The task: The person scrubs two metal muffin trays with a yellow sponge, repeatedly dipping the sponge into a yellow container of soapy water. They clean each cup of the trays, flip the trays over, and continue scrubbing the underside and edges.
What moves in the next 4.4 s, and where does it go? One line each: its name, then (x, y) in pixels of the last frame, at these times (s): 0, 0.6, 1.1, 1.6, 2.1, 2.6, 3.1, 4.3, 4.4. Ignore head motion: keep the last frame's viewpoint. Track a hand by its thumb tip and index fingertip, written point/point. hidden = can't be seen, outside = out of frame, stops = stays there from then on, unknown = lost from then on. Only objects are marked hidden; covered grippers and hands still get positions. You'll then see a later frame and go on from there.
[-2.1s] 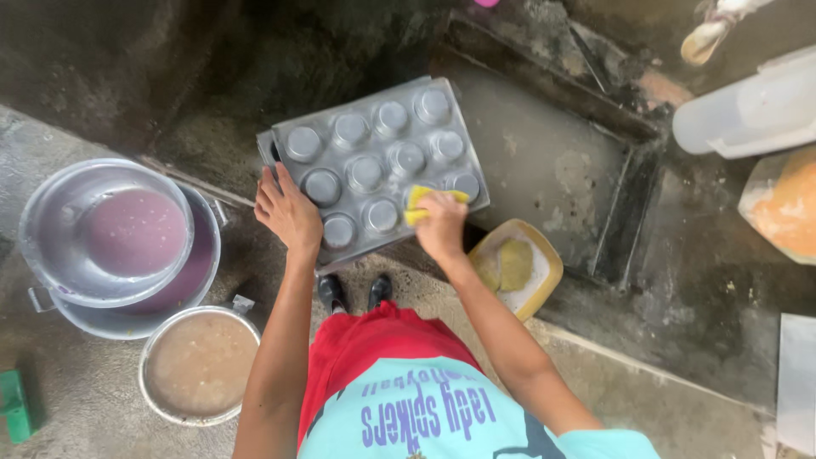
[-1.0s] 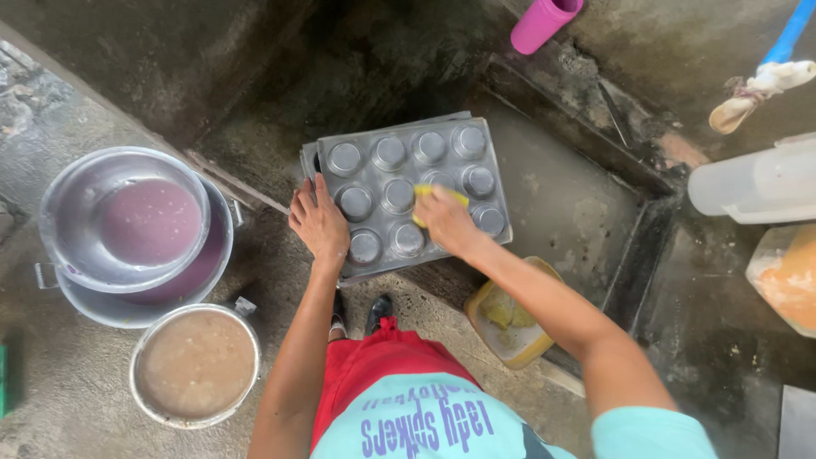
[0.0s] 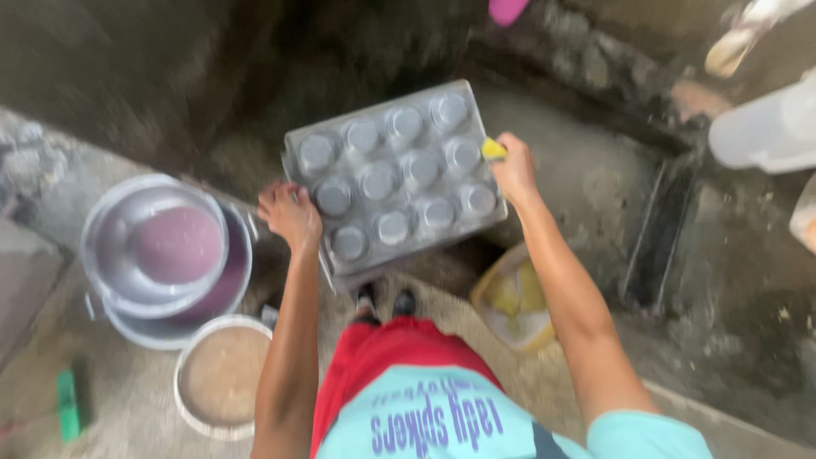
yellow sponge with green scouring side: (493, 150) (515, 188) (487, 162) (402, 88) (462, 131) (369, 224) (525, 209) (489, 118) (452, 101)
metal muffin tray: (393, 176) (418, 128) (370, 28) (368, 40) stops
metal muffin tray: hidden (398, 214) (398, 214) (398, 167) (384, 171) (392, 168) (395, 175) (390, 185) (389, 184)
left hand: (305, 192)/(296, 188) (328, 181)/(306, 126) (331, 80)/(300, 36) (297, 184)/(297, 170) (316, 195)/(292, 189) (319, 190)/(296, 190) (319, 188)/(305, 191) (346, 205)/(337, 171) (380, 211)/(354, 176)
right hand: (492, 161)/(495, 151) (517, 152)/(520, 141) (513, 153)/(485, 138) (395, 90)/(398, 79) (460, 137)/(462, 132) (373, 231)/(369, 224) (550, 191)/(529, 189) (491, 129)/(491, 116) (472, 114)/(468, 102)

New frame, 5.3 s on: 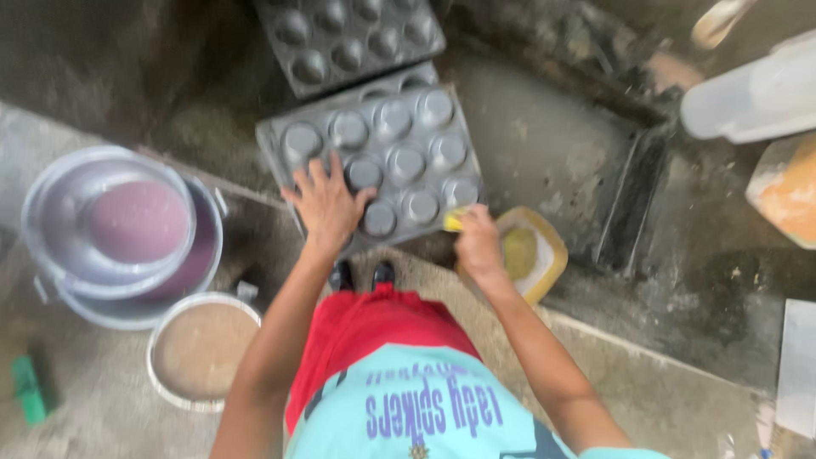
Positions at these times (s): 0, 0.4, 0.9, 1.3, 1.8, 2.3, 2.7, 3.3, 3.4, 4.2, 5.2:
yellow sponge with green scouring side: (455, 221) (355, 249) (301, 191) (276, 188) (320, 220) (474, 94) (317, 182) (322, 241) (321, 222) (405, 160) (495, 162)
metal muffin tray: (380, 167) (384, 189) (375, 190) (375, 190) (388, 177) (387, 181) (387, 174) (382, 175) (386, 175) (383, 175) (398, 175)
left hand: (374, 199)/(333, 160) (352, 204)/(310, 170) (266, 258)/(310, 247) (283, 222)/(252, 196) (300, 192)/(280, 164) (296, 195)/(281, 168) (300, 193)/(280, 165) (299, 192)/(283, 166) (298, 193)/(282, 167) (300, 193)/(284, 166) (301, 166)/(288, 158)
right hand: (462, 232)/(456, 227) (366, 254)/(355, 240) (296, 212)/(285, 206) (307, 198)/(292, 197) (347, 212)/(340, 216) (484, 115)/(481, 102) (318, 185)/(313, 170) (339, 244)/(331, 241) (321, 205)/(316, 206) (384, 181)/(380, 174) (488, 167)/(496, 153)

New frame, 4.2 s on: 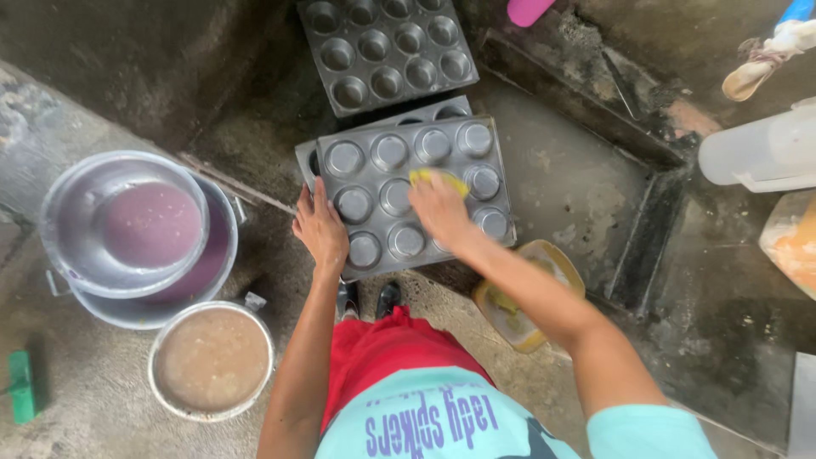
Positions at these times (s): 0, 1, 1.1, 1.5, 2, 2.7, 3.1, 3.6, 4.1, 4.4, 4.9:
yellow sponge with green scouring side: (437, 181) (520, 187) (552, 165) (561, 144) (508, 192) (395, 100) (441, 133) (353, 245) (531, 226) (524, 225) (480, 186)
metal muffin tray: (416, 194) (429, 194) (437, 168) (459, 157) (403, 18) (399, 46) stops
metal muffin tray: hidden hidden hidden (433, 242) (433, 242) (421, 173) (421, 189) (425, 182) (422, 191) (441, 174) (449, 191)
left hand: (331, 206)/(319, 180) (336, 181)/(323, 172) (322, 159)/(317, 155) (344, 207)/(342, 150) (358, 74)/(333, 45) (345, 213)/(327, 192) (340, 208)/(322, 202) (339, 203)/(320, 203) (351, 207)/(339, 195) (359, 193)/(360, 178) (369, 200)/(377, 172)
right hand: (416, 199)/(412, 192) (512, 191)/(521, 178) (541, 171)/(550, 164) (554, 157)/(561, 161) (519, 181)/(520, 168) (396, 106)/(396, 91) (448, 139)/(446, 135) (361, 245)/(360, 241) (553, 216)/(536, 211) (530, 219)/(523, 202) (518, 145)/(512, 138)

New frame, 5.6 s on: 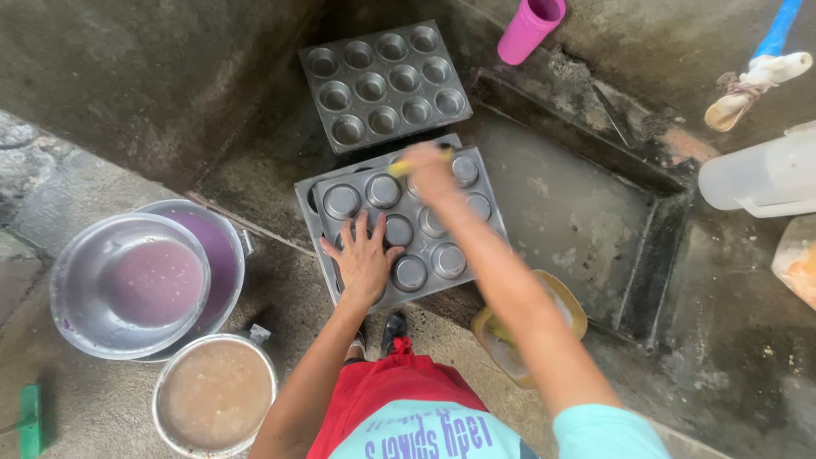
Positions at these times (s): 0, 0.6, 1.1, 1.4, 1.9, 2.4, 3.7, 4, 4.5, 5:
yellow sponge with green scouring side: (408, 163) (505, 236) (370, 302) (333, 192) (400, 200) (466, 209) (421, 191) (442, 235) (348, 186) (412, 186)
metal muffin tray: (411, 226) (411, 225) (411, 225) (415, 228) (415, 228) (418, 228) (407, 208) (408, 206) (413, 216) (412, 217)
left hand: (402, 249)/(381, 215) (401, 247)/(368, 213) (393, 246)/(366, 218) (362, 300)/(395, 300) (343, 309)/(381, 313) (331, 225)/(305, 204) (323, 221)/(310, 198) stops
right hand: (404, 168)/(398, 163) (511, 239)/(499, 232) (378, 309)/(366, 300) (350, 194)/(338, 192) (359, 304)/(348, 303) (468, 204)/(458, 196) (424, 198)/(420, 197) (451, 250)/(439, 250) (348, 196)/(348, 191) (402, 199)/(398, 196)

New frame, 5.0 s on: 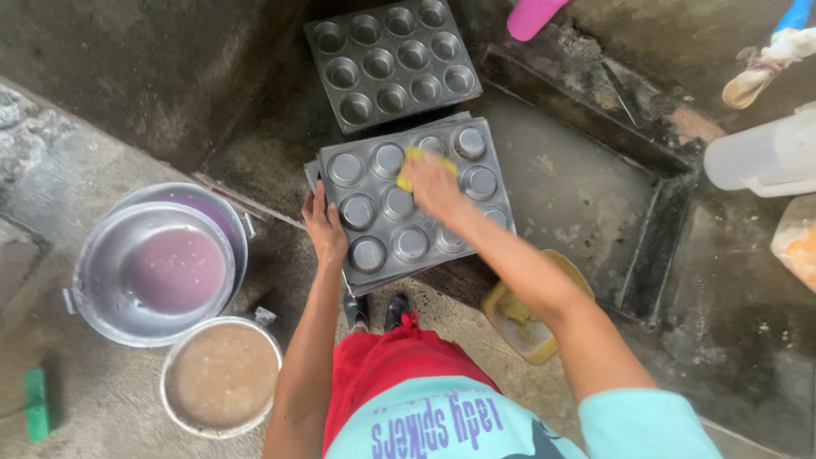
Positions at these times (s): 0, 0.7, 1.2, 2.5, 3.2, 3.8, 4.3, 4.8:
yellow sponge with green scouring side: (421, 166) (476, 245) (547, 136) (488, 88) (480, 163) (464, 219) (535, 239) (506, 186)
metal muffin tray: (417, 199) (409, 196) (421, 150) (402, 58) stops
metal muffin tray: hidden hidden (412, 225) (412, 225) (405, 196) (404, 189) (406, 170) (441, 176)
left hand: (330, 202)/(319, 179) (327, 202)/(317, 180) (317, 147)/(322, 143) (347, 167)/(323, 141) (345, 211)/(327, 214) (344, 211)/(320, 206) (360, 207)/(355, 188) (371, 191)/(380, 178)
right hand: (411, 178)/(406, 176) (489, 249)/(480, 241) (543, 150)/(550, 146) (487, 103)/(493, 96) (475, 163)/(479, 162) (454, 228)/(459, 226) (542, 235)/(537, 223) (530, 139)/(511, 137)

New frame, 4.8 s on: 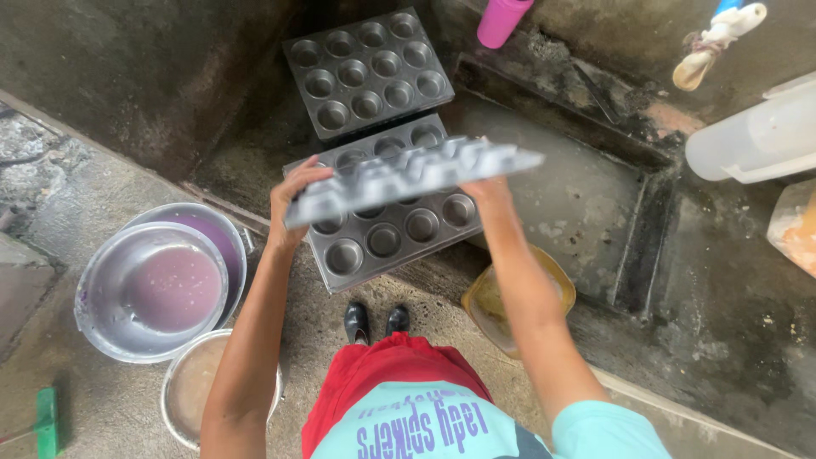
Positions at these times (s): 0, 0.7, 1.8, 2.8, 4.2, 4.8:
yellow sponge with green scouring side: (467, 183) (421, 111) hidden (306, 242) (307, 191) (321, 240)
metal muffin tray: (408, 179) (381, 197) (379, 175) (371, 196) (375, 183) (377, 190)
left hand: (321, 189)/(328, 177) (364, 216)/(336, 187) (365, 194)/(332, 166) (300, 281)/(290, 272) (300, 203)/(282, 182) (302, 206)/(286, 183)
right hand: (483, 135)/(466, 135) (437, 122)/(432, 115) (330, 270)/(323, 261) (318, 237)/(306, 237) (316, 197)/(307, 185) (331, 247)/(328, 249)

